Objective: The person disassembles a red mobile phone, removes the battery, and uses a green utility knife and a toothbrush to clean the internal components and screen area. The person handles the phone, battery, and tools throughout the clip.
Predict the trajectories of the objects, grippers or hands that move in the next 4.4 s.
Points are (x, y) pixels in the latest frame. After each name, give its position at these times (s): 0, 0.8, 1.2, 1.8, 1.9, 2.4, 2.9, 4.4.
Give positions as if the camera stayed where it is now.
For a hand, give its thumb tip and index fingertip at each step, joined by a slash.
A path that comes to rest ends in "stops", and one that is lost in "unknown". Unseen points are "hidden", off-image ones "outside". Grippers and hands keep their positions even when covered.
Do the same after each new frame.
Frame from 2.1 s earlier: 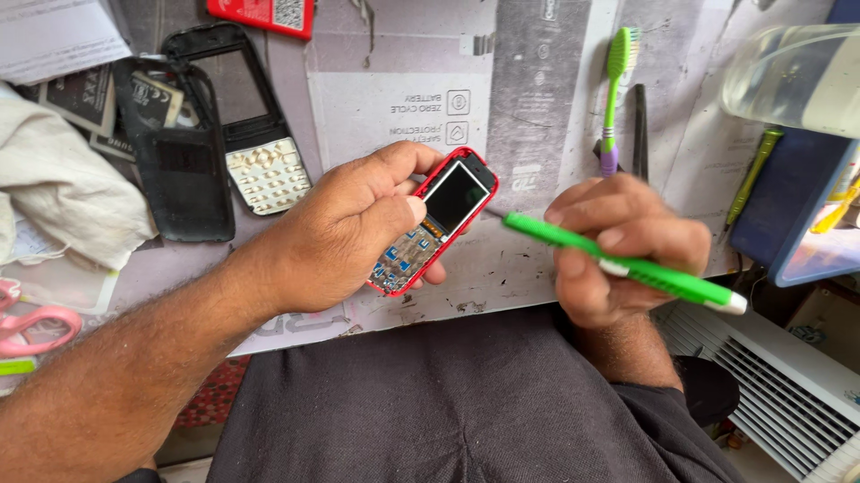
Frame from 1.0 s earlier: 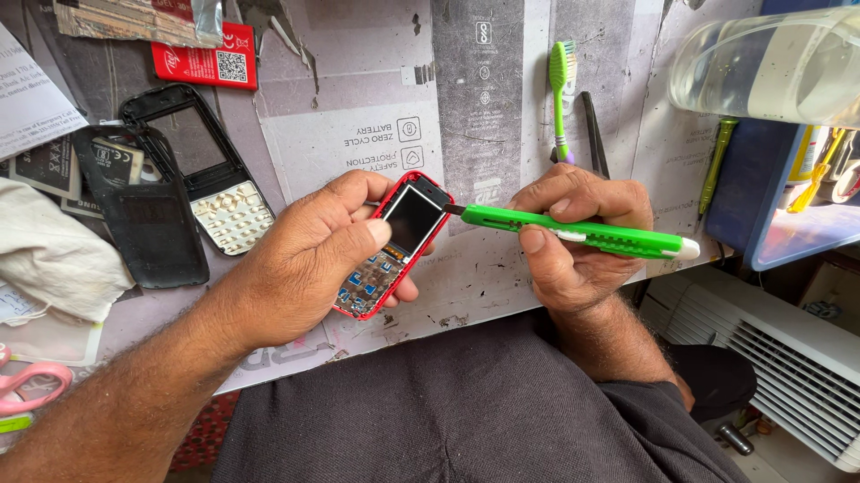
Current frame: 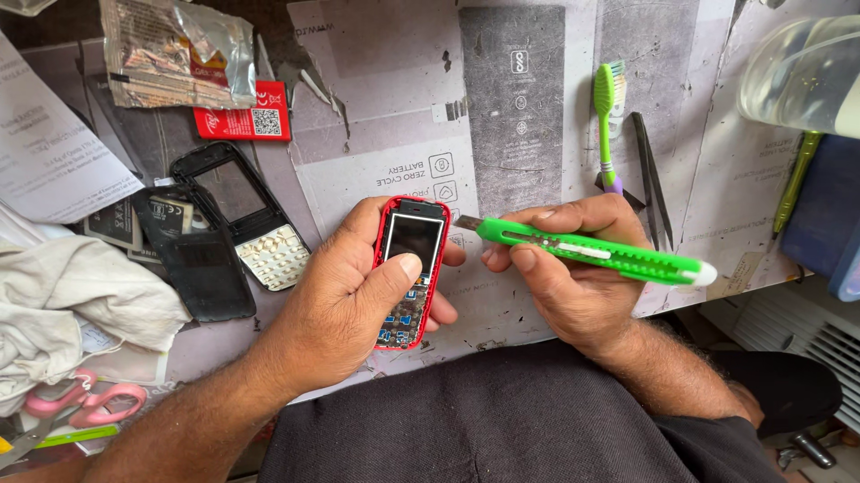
green utility knife: (587, 251) (564, 268) (562, 267) (562, 267) (566, 266) (563, 268) (561, 270) (581, 324)
left hand: (409, 262)/(430, 212) (408, 258)/(430, 215) (410, 259)/(428, 216) (408, 258)/(430, 214) (408, 258)/(430, 215) (408, 258)/(427, 215) (408, 260)/(426, 214) (416, 278)/(442, 227)
right hand: (525, 249)/(554, 224) (501, 259)/(530, 231) (500, 260)/(526, 232) (502, 263)/(527, 235) (505, 261)/(533, 232) (501, 263)/(527, 237) (499, 263)/(524, 239) (576, 285)/(569, 285)

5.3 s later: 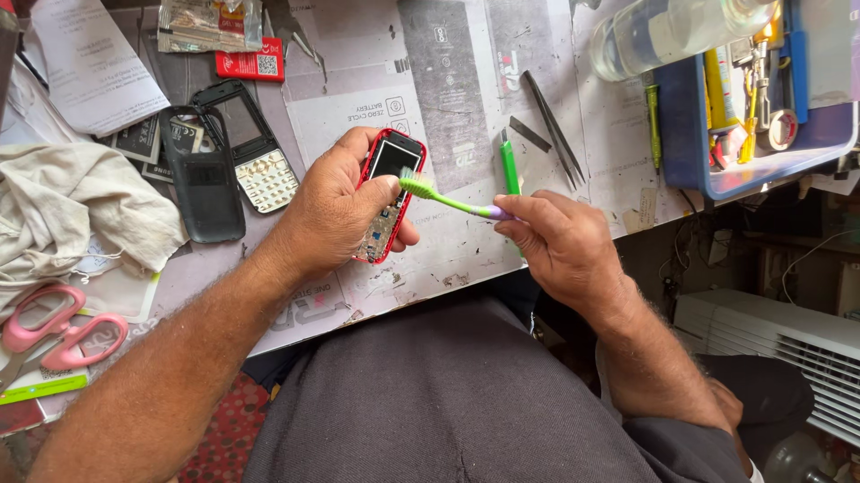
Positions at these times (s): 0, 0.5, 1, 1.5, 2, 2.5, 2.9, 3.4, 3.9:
green and purple toothbrush: (481, 211) (483, 204) (478, 205) (497, 176) (499, 183) (522, 131) (471, 180) stops
left hand: (388, 183)/(404, 155) (392, 186)/(409, 156) (393, 186)/(410, 152) (395, 184)/(402, 124) (391, 184)/(396, 135) (390, 172)/(392, 125) (394, 175)/(396, 131) stops
right hand: (494, 223)/(498, 198) (498, 216)/(502, 189) (497, 205)/(496, 184) (510, 193)/(513, 175) (511, 175)/(503, 143) (520, 140)/(506, 126) (472, 175)/(449, 147) (470, 164)/(448, 141) (474, 160)/(448, 139)

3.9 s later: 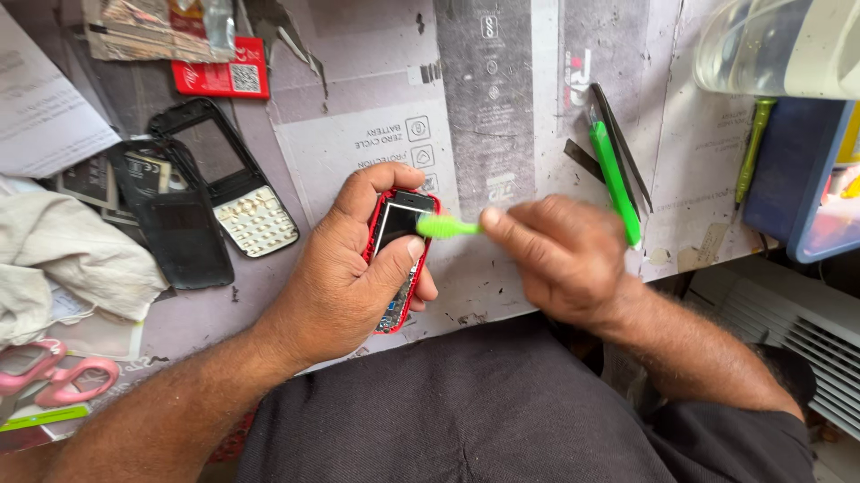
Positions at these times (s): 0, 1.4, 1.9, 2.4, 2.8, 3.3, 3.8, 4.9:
green and purple toothbrush: (505, 227) (502, 237) (501, 233) (558, 191) (513, 232) (463, 231) (482, 229) (506, 200)
right hand: (517, 218)/(487, 201) (512, 225)/(486, 209) (514, 220)/(493, 202) (545, 199)/(552, 174) (505, 240)/(496, 220) (478, 241)/(446, 218) (488, 235)/(461, 214) (493, 205)/(489, 188)

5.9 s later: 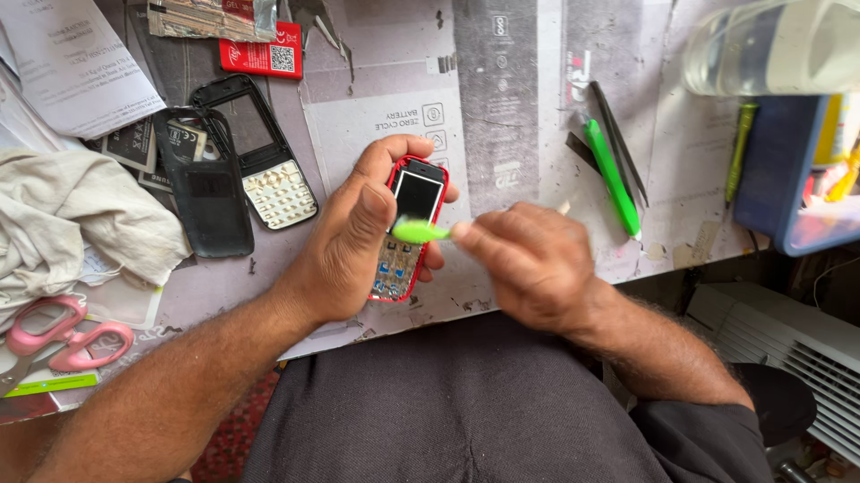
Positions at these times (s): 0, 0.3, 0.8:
red mobile phone with exposed circuit board: (407, 229) (405, 259) (402, 292)
green and purple toothbrush: (474, 236) (475, 236) (480, 253)
left hand: (368, 192)/(430, 150) (354, 216)/(432, 166) (350, 257)/(429, 193)
right hand: (490, 228)/(463, 212) (491, 231)/(466, 219) (484, 258)/(458, 248)

